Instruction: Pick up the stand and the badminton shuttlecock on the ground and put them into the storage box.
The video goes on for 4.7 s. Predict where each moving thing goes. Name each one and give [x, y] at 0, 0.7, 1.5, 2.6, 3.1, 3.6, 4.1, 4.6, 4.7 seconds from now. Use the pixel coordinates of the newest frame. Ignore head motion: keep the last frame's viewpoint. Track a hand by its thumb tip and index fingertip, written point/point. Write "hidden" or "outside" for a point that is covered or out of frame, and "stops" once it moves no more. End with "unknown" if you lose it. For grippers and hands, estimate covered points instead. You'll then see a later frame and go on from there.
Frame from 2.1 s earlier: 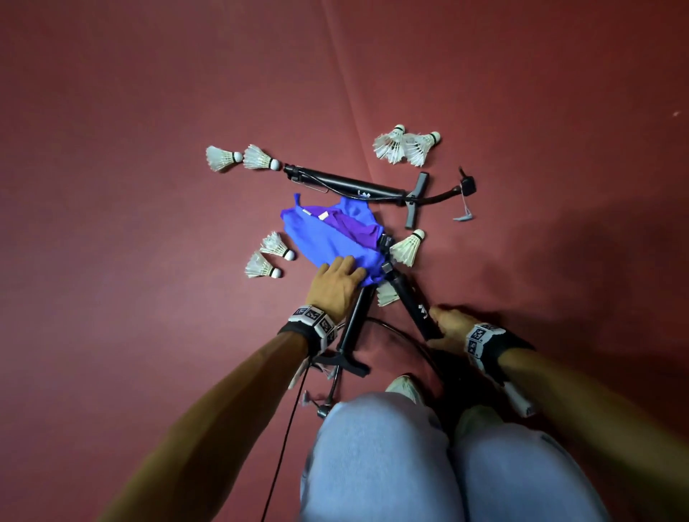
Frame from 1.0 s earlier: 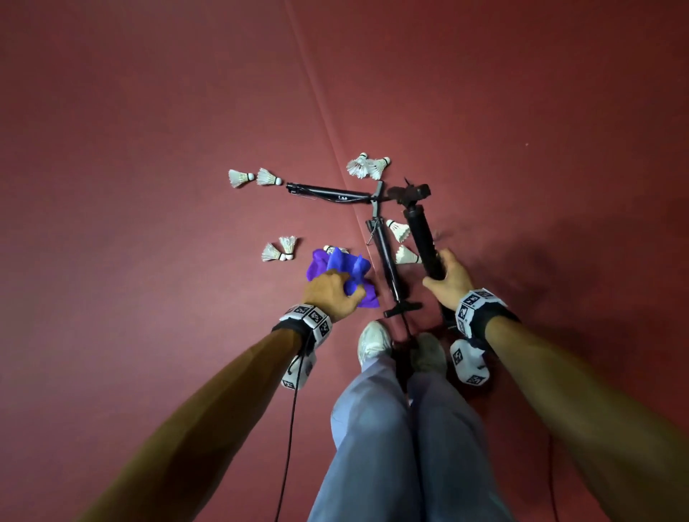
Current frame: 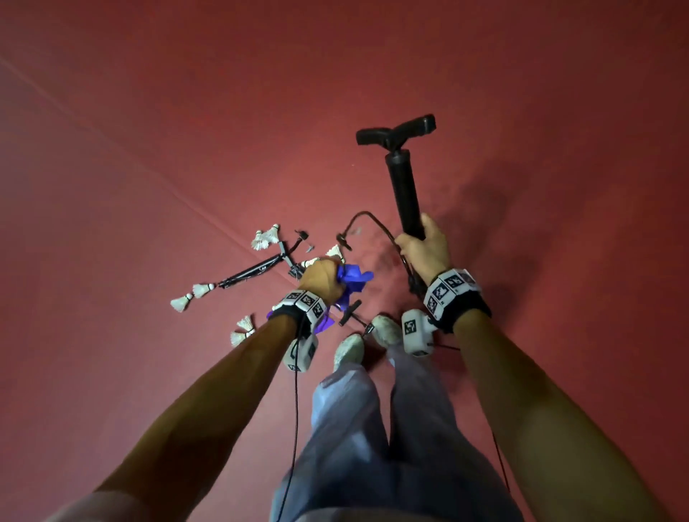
blue towel: [352, 280] outside outside hidden hidden outside outside outside outside
black hand pump (stand): [407, 205] outside hidden hidden hidden hidden outside outside outside
left hand: [339, 287]/[340, 280] outside outside unknown
right hand: [399, 239]/[401, 228] outside outside unknown

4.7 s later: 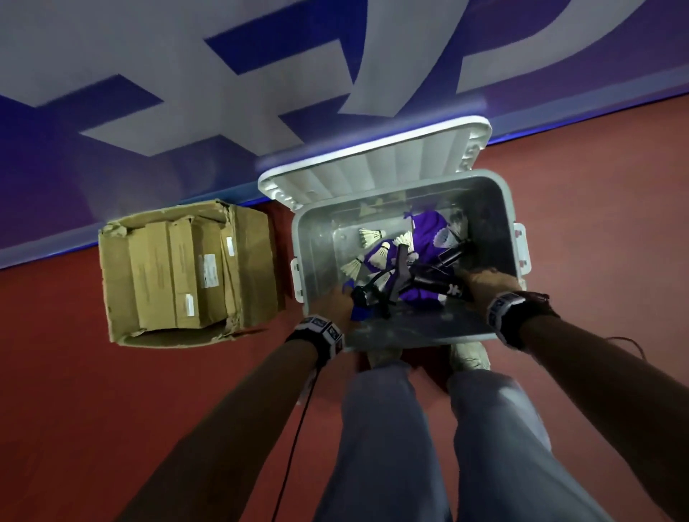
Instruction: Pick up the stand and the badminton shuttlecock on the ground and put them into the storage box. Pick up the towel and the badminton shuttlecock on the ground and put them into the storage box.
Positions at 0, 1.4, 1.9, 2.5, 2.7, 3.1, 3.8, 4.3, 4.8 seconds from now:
blue towel: [358, 303] [403, 248] hidden hidden hidden hidden hidden hidden hidden
left hand: [351, 312]/[347, 297] [396, 260]/[404, 226] unknown
right hand: [457, 295]/[454, 272] [497, 237]/[515, 212] unknown

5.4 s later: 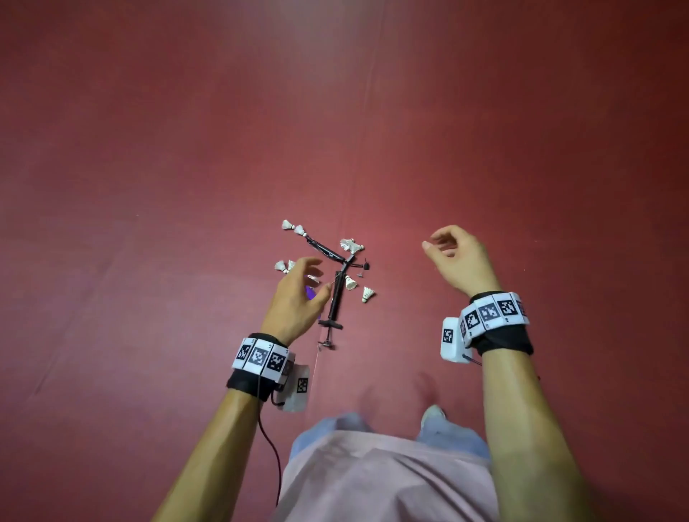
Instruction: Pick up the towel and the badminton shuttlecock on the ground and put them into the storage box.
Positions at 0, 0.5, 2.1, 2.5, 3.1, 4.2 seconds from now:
black hand pump (stand): [337, 298] [337, 298] hidden [331, 299] [313, 244] [55, 391]
white feather shuttlecock: [368, 294] [368, 294] [368, 294] [362, 281] [346, 213] [34, 332]
left hand: [329, 285]/[322, 265] [287, 231]/[280, 219] unknown
right hand: [424, 243]/[432, 241] [351, 204]/[357, 200] [368, 294]/[362, 291] [364, 279]/[359, 274] [346, 216]/[348, 209] [39, 348]/[29, 332]

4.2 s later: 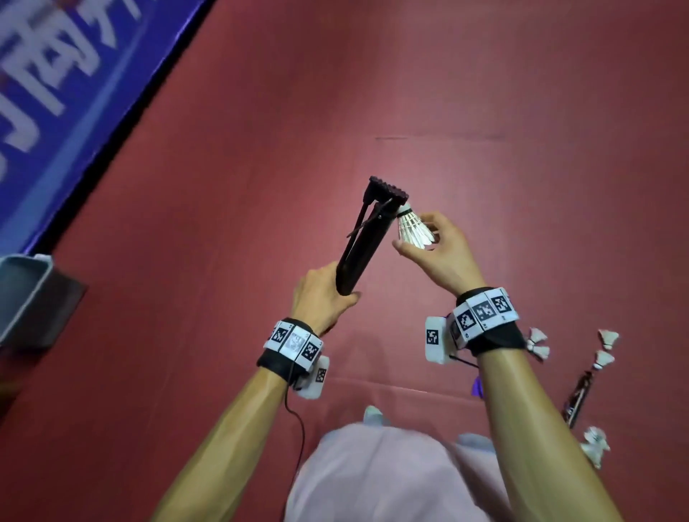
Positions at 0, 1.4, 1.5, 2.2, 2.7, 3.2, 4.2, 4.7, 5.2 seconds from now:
black hand pump (stand): [361, 248] outside outside outside outside outside outside [3, 299] [8, 296]
white feather shuttlecock: [412, 227] outside outside outside outside outside outside outside outside
left hand: [360, 292]/[348, 277] outside outside outside outside outside outside outside outside
right hand: [395, 244]/[411, 224] outside outside outside outside outside outside/[1, 272] outside outside

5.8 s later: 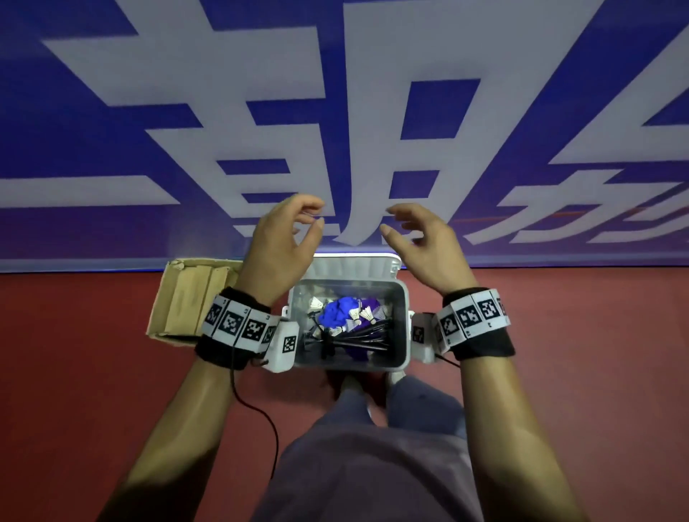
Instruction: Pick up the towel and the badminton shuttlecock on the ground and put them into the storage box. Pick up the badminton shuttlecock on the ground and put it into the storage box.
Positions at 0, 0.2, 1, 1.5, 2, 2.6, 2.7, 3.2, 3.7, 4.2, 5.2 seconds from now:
left hand: [320, 221]/[321, 206] [284, 221]/[284, 203] outside unknown
right hand: [385, 228]/[388, 213] [363, 220]/[364, 206] outside unknown

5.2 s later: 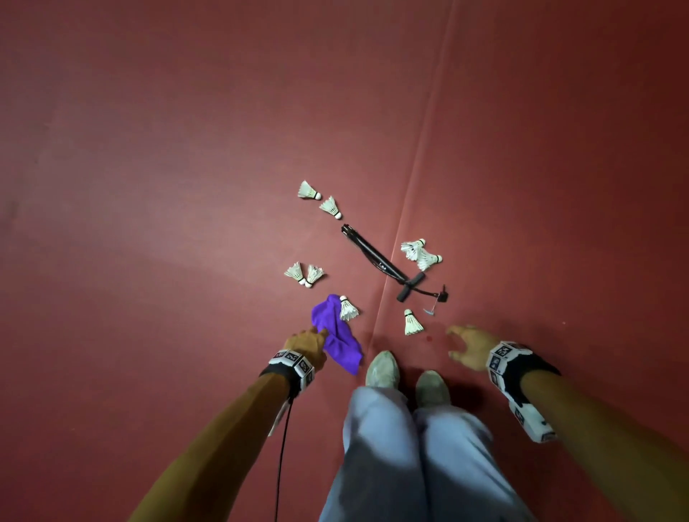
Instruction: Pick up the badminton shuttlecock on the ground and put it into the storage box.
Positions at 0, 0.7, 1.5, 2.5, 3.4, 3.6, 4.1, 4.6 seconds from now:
purple towel: [337, 334] [331, 325] [318, 370] hidden hidden hidden hidden hidden
white feather shuttlecock: [412, 323] [411, 324] [457, 293] outside hidden hidden hidden hidden
left hand: [322, 352]/[326, 332] [329, 339]/[325, 331] [292, 354]/[293, 345] unknown
right hand: [448, 355]/[447, 332] [412, 344]/[406, 331] [452, 324]/[462, 291] unknown

